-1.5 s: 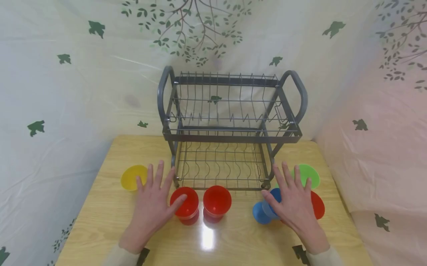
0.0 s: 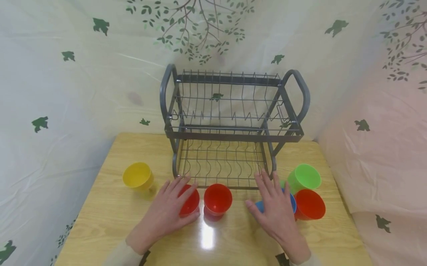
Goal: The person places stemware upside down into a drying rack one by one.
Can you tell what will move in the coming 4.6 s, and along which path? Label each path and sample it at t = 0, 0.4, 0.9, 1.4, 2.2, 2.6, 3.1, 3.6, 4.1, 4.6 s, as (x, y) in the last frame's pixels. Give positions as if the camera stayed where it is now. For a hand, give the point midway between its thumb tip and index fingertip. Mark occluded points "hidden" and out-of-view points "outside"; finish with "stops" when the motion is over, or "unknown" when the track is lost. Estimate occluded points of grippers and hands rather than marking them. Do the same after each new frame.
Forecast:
red plastic wine glass: (189, 204) (189, 204) (188, 202) (180, 198) (162, 193) (163, 187) (173, 181) (196, 182) (207, 180) (217, 179)
left hand: (199, 199) (200, 200) (198, 200) (185, 194) (159, 187) (151, 179) (153, 174) (172, 174) (182, 172) (191, 171)
right hand: (252, 186) (248, 188) (247, 188) (244, 187) (243, 188) (242, 187) (245, 186) (245, 185) (243, 185) (240, 181)

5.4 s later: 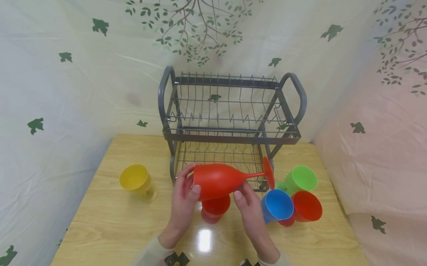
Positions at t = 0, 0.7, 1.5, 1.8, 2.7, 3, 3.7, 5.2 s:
red plastic wine glass: (225, 180) (231, 180) (249, 180) (254, 179) (280, 153) (290, 138) (302, 100) (276, 90)
left hand: (199, 173) (208, 179) (189, 175) (179, 168) (174, 147) stops
right hand: (234, 180) (236, 179) (255, 178) (259, 177) (281, 152) (291, 136) (302, 99) (278, 89)

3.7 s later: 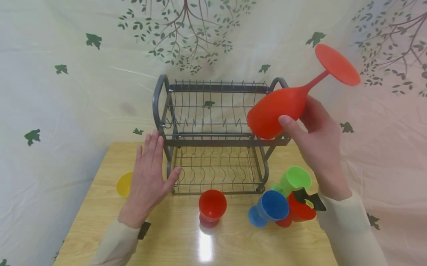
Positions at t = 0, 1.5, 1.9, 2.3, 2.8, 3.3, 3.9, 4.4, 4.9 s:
red plastic wine glass: (288, 104) (265, 95) (262, 96) stops
right hand: (289, 103) (267, 94) (265, 95) (264, 96) (268, 92) (273, 100) (275, 121) (277, 138) (272, 156)

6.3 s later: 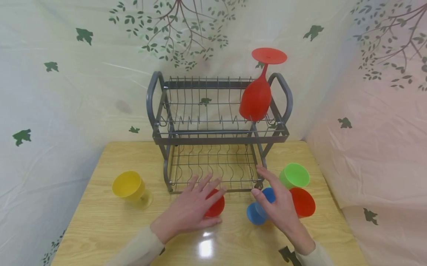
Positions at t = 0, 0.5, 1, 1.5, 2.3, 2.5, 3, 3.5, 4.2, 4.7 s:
red plastic wine glass: (213, 205) (213, 205) (212, 205) (208, 204) (198, 204) (196, 202) (195, 198) (191, 195) (191, 191) (198, 190)
left hand: (225, 203) (225, 208) (224, 208) (219, 205) (200, 200) (194, 197) (181, 190) (171, 184) (168, 182) (176, 184)
right hand: (256, 179) (255, 180) (254, 180) (250, 179) (240, 177) (238, 177) (238, 178) (240, 179) (232, 182) (229, 180)

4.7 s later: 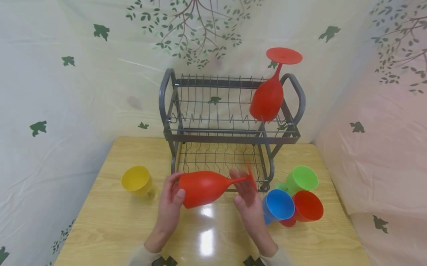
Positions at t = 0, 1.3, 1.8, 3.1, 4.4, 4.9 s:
red plastic wine glass: (209, 188) (219, 189) (227, 184) (238, 178) (262, 150) (268, 126)
left hand: (185, 180) (194, 181) (187, 177) (175, 148) stops
right hand: (237, 179) (226, 186) (234, 182) (244, 176) (262, 150) (269, 129)

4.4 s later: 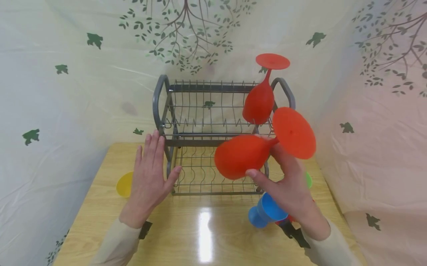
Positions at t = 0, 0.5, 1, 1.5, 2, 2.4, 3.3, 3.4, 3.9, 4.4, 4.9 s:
red plastic wine glass: (254, 151) (258, 128) (253, 107) (247, 88) (242, 88) (238, 89) (228, 94) (228, 95) stops
right hand: (253, 152) (259, 131) (255, 108) (249, 89) (243, 88) (238, 89) (229, 95) (229, 95) (229, 96) (228, 97) (233, 96)

